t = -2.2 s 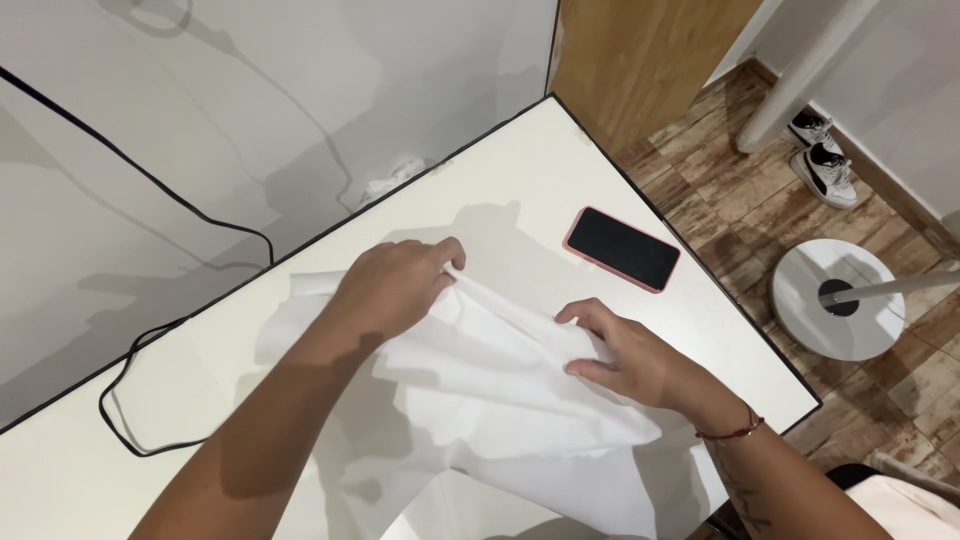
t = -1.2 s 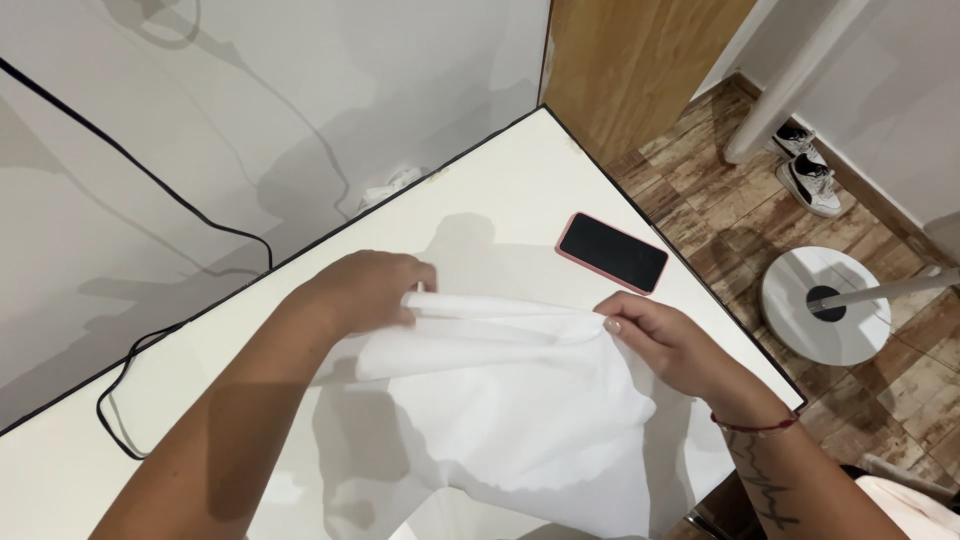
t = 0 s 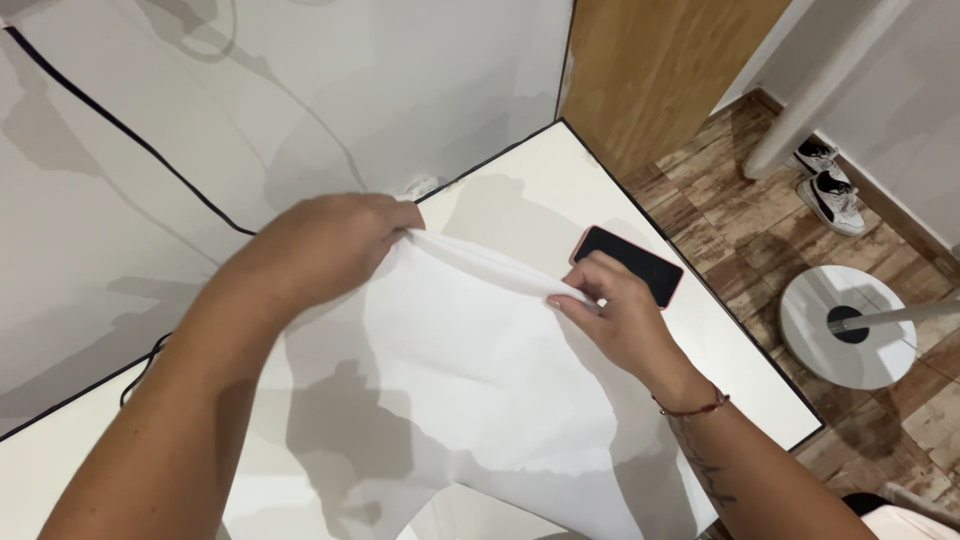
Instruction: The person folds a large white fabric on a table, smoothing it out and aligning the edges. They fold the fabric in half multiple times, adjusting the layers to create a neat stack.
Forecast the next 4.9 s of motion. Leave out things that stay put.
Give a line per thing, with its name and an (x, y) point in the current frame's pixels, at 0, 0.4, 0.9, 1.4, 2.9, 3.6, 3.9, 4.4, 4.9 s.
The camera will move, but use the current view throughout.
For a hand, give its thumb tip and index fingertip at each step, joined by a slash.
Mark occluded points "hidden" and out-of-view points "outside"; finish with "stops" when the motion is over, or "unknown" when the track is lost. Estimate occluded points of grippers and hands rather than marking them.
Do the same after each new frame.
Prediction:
large white fabric: (473, 382) (471, 389) (475, 387) (470, 395) (464, 441) (442, 466) (436, 473) (466, 464) (468, 453)
left hand: (390, 244)/(413, 236) (388, 262)/(411, 245) (362, 253)/(361, 217) (363, 293)/(357, 229) (447, 417)/(466, 313) (418, 407)/(420, 336) (455, 405)/(453, 309) (454, 373)/(461, 316) (447, 366)/(443, 310)
right hand: (552, 303)/(560, 297) (553, 317)/(548, 306) (575, 299)/(561, 295) (587, 301)/(580, 287) (555, 357)/(527, 323) (508, 359)/(501, 355) (496, 369)/(488, 353) (511, 347)/(506, 355) (513, 336)/(509, 346)

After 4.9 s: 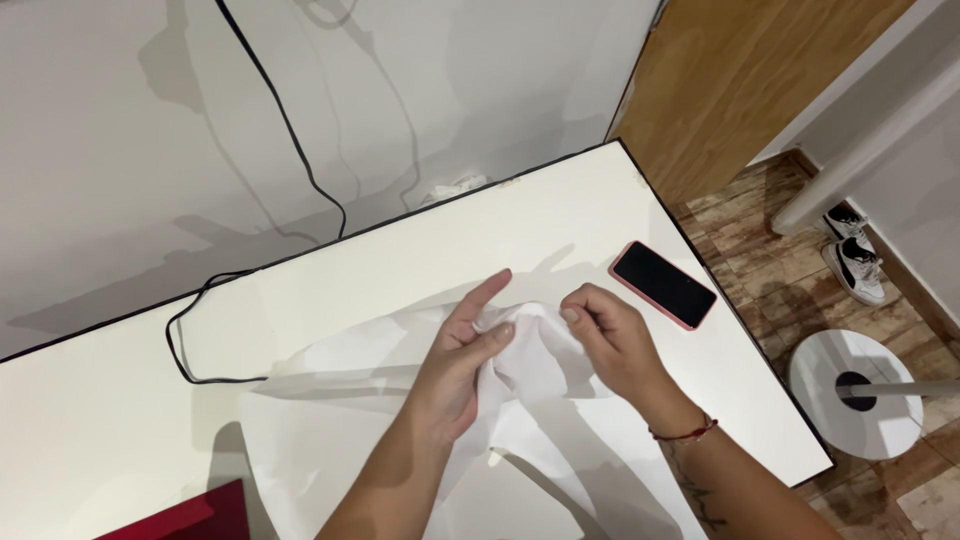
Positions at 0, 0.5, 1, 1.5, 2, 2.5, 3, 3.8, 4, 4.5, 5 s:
large white fabric: (510, 413) (503, 399) (512, 397) (513, 391) (517, 373) (516, 365) (509, 360) (528, 382) (537, 388) (549, 380) (554, 373)
left hand: (505, 328)/(503, 282) (437, 285)/(438, 247) (524, 313)/(530, 301) (530, 297)/(525, 299) (527, 276)/(519, 276) (535, 234)/(518, 241) (510, 206)/(502, 219) (575, 299)/(581, 297) (571, 316)/(573, 310) (590, 304)/(590, 298) (545, 276)/(527, 268)
right hand: (566, 314)/(561, 324) (595, 302)/(592, 319) (576, 314)/(563, 312) (578, 296)/(561, 308) (572, 270)/(555, 277) (559, 240)/(547, 249) (574, 224)/(558, 227) (595, 341)/(594, 332) (599, 342)/(602, 336) (612, 323)/(610, 332) (618, 314)/(615, 322)

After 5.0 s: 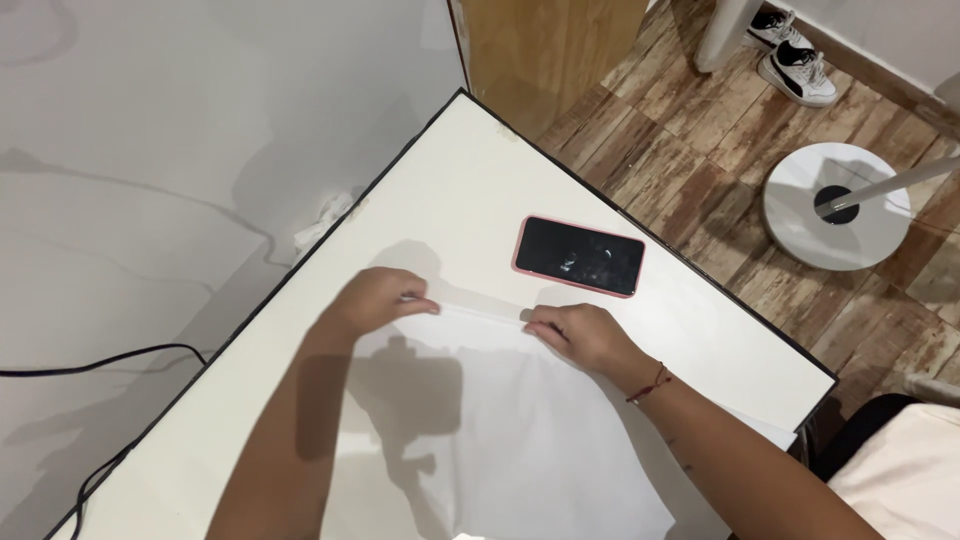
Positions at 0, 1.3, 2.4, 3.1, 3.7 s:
large white fabric: (487, 428) (531, 445) (534, 433) (542, 436) (505, 431)
left hand: (435, 311)/(414, 307) (596, 382)/(598, 376) (579, 342)/(561, 338) (559, 366)/(569, 335) (370, 322)/(347, 282)
right hand: (531, 326)/(533, 332) (646, 392)/(632, 388) (626, 346)/(626, 346) (571, 369)/(562, 333) (627, 410)/(632, 347)

